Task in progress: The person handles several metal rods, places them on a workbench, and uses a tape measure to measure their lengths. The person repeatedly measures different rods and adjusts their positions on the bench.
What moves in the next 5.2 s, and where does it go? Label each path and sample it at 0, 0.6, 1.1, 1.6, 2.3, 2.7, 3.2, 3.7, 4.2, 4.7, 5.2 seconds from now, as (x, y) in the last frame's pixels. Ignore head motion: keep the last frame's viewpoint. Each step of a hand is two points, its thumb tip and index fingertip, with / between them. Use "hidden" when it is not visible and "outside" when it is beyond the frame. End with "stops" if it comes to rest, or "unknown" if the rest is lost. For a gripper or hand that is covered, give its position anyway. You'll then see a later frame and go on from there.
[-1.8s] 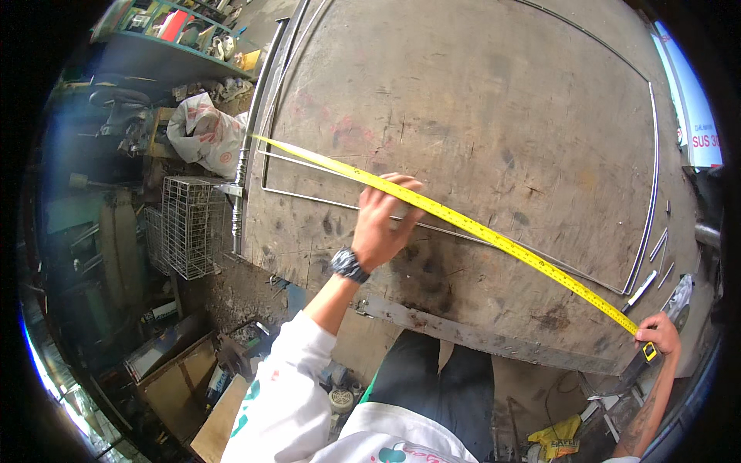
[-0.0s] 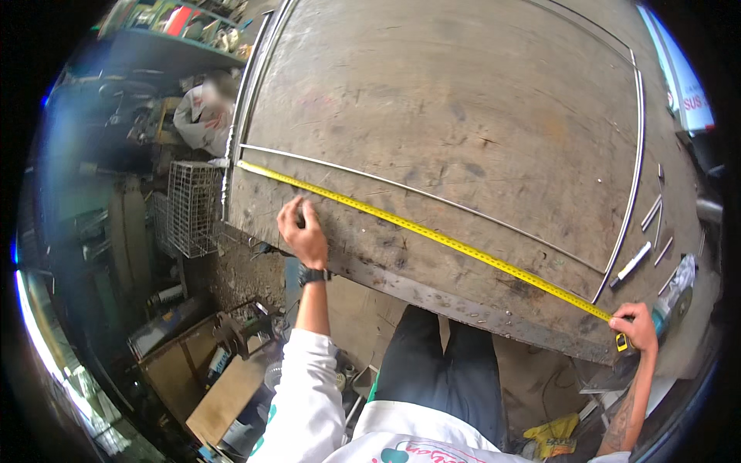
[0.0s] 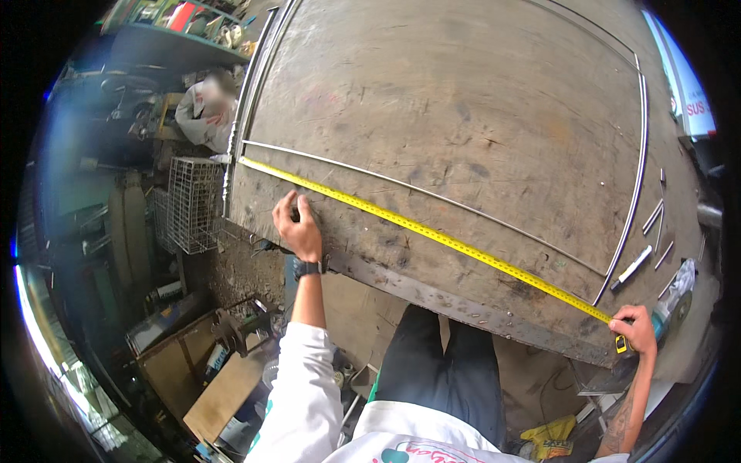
yellow and black tape measure: (622, 341) (623, 325) (618, 327) (613, 330) (615, 329) (614, 324) (618, 320) (621, 328) (620, 331) (618, 326) (613, 320)
larger rectangular steel rod frame: (423, 231) (405, 213) (419, 221) (433, 238) (426, 236) (422, 227) (421, 225) (425, 227) (424, 228) (419, 229) (423, 246)
left hand: (311, 198)/(301, 192) (306, 180)/(284, 173) (306, 184)/(285, 174) (289, 183)/(278, 174) (285, 181)/(279, 177) (282, 181)/(279, 176) (293, 177)/(278, 174) (288, 177)/(279, 174) (243, 154)/(233, 154) (235, 160)/(229, 158) (233, 163)/(234, 154)
right hand: (613, 324)/(615, 326) (615, 311)/(618, 311) (610, 311)/(614, 312) (606, 311)/(609, 311) (608, 315)/(613, 314) (608, 308)/(614, 308) (615, 305)/(619, 305) (619, 313)/(623, 312) (620, 317)/(624, 317) (617, 315)/(622, 313) (608, 301)/(610, 303)

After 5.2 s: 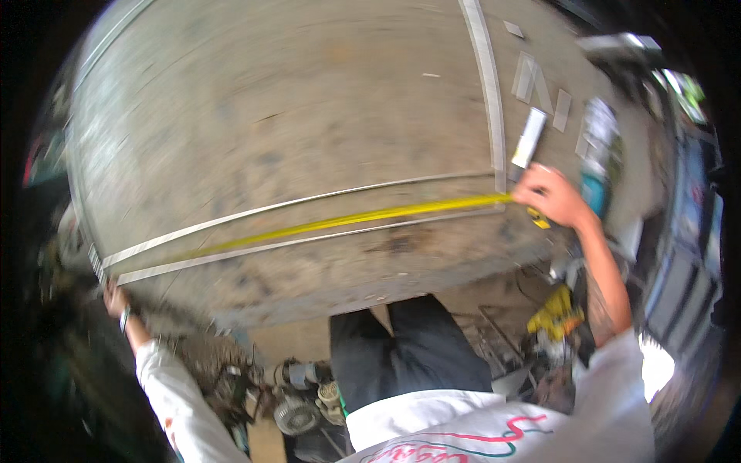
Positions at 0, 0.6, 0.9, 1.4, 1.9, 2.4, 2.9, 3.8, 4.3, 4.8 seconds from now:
yellow and black tape measure: (537, 214) (518, 216) (518, 218) (523, 233) (524, 234) (527, 235) (526, 239) stops
larger rectangular steel rod frame: (318, 237) (303, 235) (298, 237) (284, 234) (286, 233) (285, 229) (271, 227) (257, 230) stops
left hand: (123, 277)/(119, 269) (110, 271)/(109, 271) (108, 273)/(107, 273) (105, 272)/(106, 272) (105, 271)/(107, 269) (104, 270)/(103, 267) (100, 272)/(103, 270) (102, 266)/(105, 265) stops
right hand: (518, 198)/(523, 198) (503, 205)/(514, 208) (502, 207)/(513, 207) (506, 210)/(509, 207) (506, 211)/(508, 206) (508, 212)/(512, 209) (510, 211)/(514, 212) (529, 212)/(535, 221) (527, 214)/(537, 223) (519, 211)/(526, 218)

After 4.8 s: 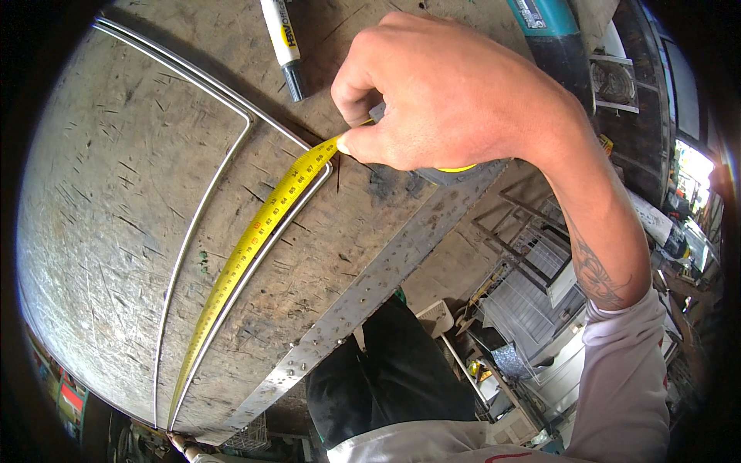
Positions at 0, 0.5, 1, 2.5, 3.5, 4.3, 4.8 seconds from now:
yellow and black tape measure: (449, 170) (429, 141) (428, 41) (331, 45) (315, 71) (433, 61) (420, 39)
larger rectangular steel rod frame: (242, 285) (274, 282) (288, 267) stops
smaller rectangular steel rod frame: (192, 228) (192, 228) (192, 228) (271, 236) (257, 243) (260, 262) (221, 297)
left hand: (160, 420)/(161, 415) (165, 422)/(167, 416) (176, 425)/(171, 419) (159, 414)/(162, 414) (152, 417)/(153, 412) (169, 419)/(169, 418) (169, 420)/(164, 427)
right hand: (377, 131)/(409, 127) (363, 139)/(364, 122) (366, 35)/(368, 30) (294, 74)/(320, 64) (302, 76)/(329, 70) (364, 42)/(377, 26) (367, 37)/(381, 24)

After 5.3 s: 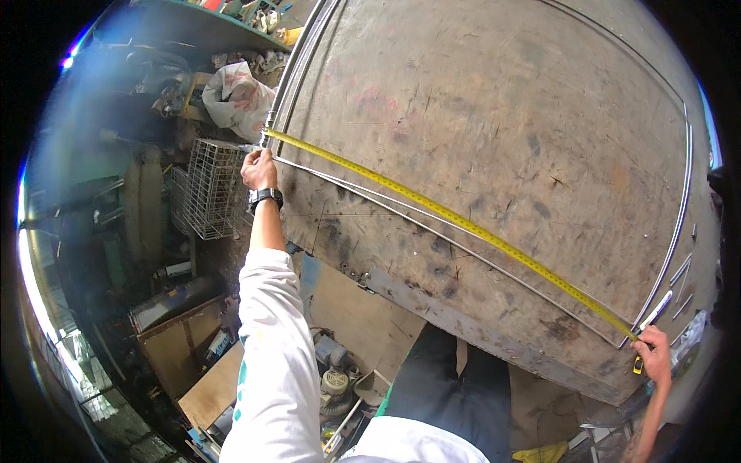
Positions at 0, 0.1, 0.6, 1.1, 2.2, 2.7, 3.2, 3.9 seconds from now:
smaller rectangular steel rod frame: (452, 225) (453, 229) (457, 246) (510, 275) (517, 265) (520, 270) (517, 272) (513, 275)
left hand: (266, 150)/(263, 151) (271, 156)/(269, 154) (263, 173)/(267, 169) (243, 170)/(252, 165) (245, 151)/(253, 152) (253, 149)/(263, 152) (251, 152)/(262, 158) (244, 153)/(249, 155)
right hand: (635, 347)/(638, 345) (636, 350)/(638, 350) (644, 344)/(644, 344) (634, 330)/(635, 338) (637, 326)/(638, 326) (637, 328)/(637, 328) stops

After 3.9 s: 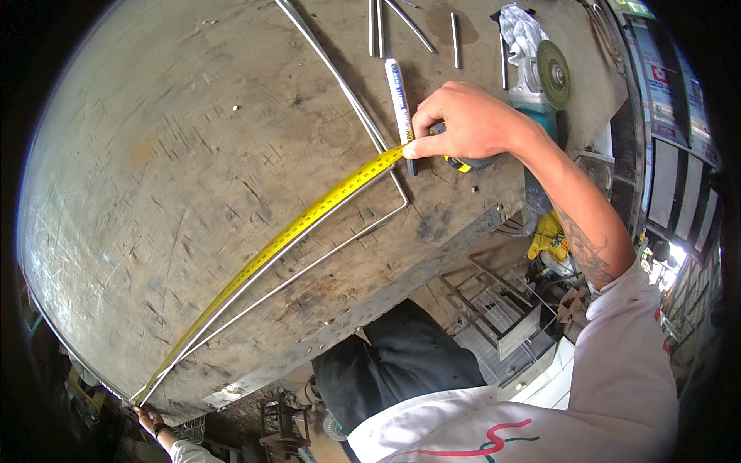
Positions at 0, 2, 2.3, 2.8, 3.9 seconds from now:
yellow and black tape measure: (463, 160) (417, 298) (408, 281) (429, 276) (400, 377)
larger rectangular steel rod frame: (281, 285) (253, 328) (278, 303) (270, 314) (254, 299)
smaller rectangular steel rod frame: (264, 269) (226, 322) stops
left hand: (131, 400)/(133, 397) (141, 398)/(136, 394) (136, 390)/(131, 387) (146, 396)/(141, 391) (222, 355)/(212, 350)
right hand: (414, 153)/(428, 145) (399, 273)/(394, 259) (397, 272)/(393, 265) (421, 246)/(420, 236) (378, 369)/(378, 365)

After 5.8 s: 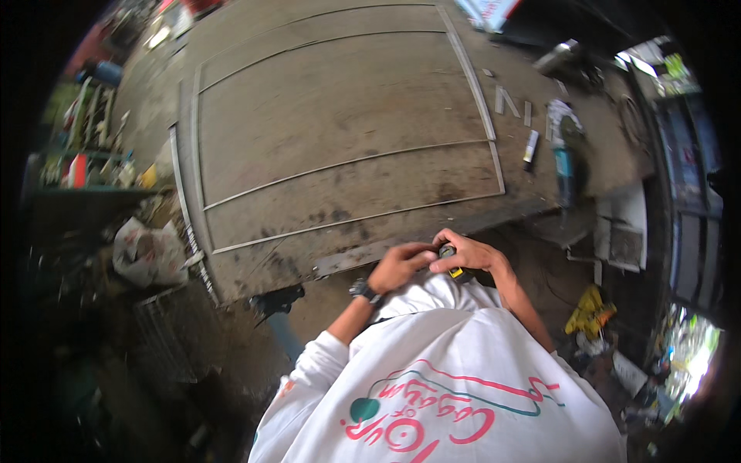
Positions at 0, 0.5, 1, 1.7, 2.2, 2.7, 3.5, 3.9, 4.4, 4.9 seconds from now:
yellow and black tape measure: (450, 259) (426, 271) (390, 222) (314, 215) (329, 217) (315, 229) (319, 231) (493, 209) (527, 209) (527, 216)
smaller rectangular steel rod frame: (359, 219) (359, 219) (359, 219) (359, 219) (359, 219) (334, 227) (391, 221) (367, 247) (360, 251) (357, 252)
left hand: (424, 254)/(426, 250) (413, 269)/(415, 268) (247, 237)/(250, 234) (266, 241)/(240, 245) (253, 245)/(233, 248) (217, 252)/(210, 255) (212, 251)/(206, 251) (198, 258)/(192, 260) (179, 260)/(173, 264) (180, 257)/(173, 262)
right hand: (436, 268)/(439, 249) (417, 287)/(418, 265) (392, 234)/(393, 218) (308, 230)/(314, 210) (319, 229)/(330, 213) (306, 238)/(307, 219) (310, 239)/(312, 219) (485, 208)/(478, 195) (521, 202)/(519, 185) (520, 205)/(522, 185)

